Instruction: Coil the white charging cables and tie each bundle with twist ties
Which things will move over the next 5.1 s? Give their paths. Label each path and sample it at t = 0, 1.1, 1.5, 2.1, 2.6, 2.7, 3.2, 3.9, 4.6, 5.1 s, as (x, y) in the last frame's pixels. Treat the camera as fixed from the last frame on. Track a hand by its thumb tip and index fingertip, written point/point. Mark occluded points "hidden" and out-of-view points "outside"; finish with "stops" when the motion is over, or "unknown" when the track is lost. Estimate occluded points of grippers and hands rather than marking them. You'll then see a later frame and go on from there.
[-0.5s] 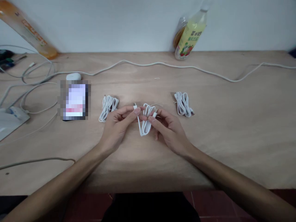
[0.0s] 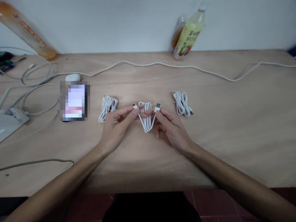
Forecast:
coiled white charging cable: (147, 117) (149, 126) (149, 126) (149, 126) (149, 127) (150, 128) (149, 128) (149, 127) (149, 127) (149, 125)
left hand: (143, 110)/(147, 113) (153, 119)/(151, 120) (153, 118)/(151, 120) (152, 118)/(151, 120) (152, 119)/(152, 119) (153, 119)/(153, 119) (153, 120)/(153, 119) (154, 122)/(153, 121) (153, 122)/(147, 123) (149, 117)/(148, 118)
right hand: (151, 111)/(145, 119) (148, 117)/(149, 131) (148, 117)/(146, 131) (148, 117)/(146, 130) (148, 117)/(149, 131) (148, 117)/(149, 131) (148, 117)/(148, 132) (147, 118)/(147, 131) (148, 117)/(149, 132) (150, 115)/(150, 128)

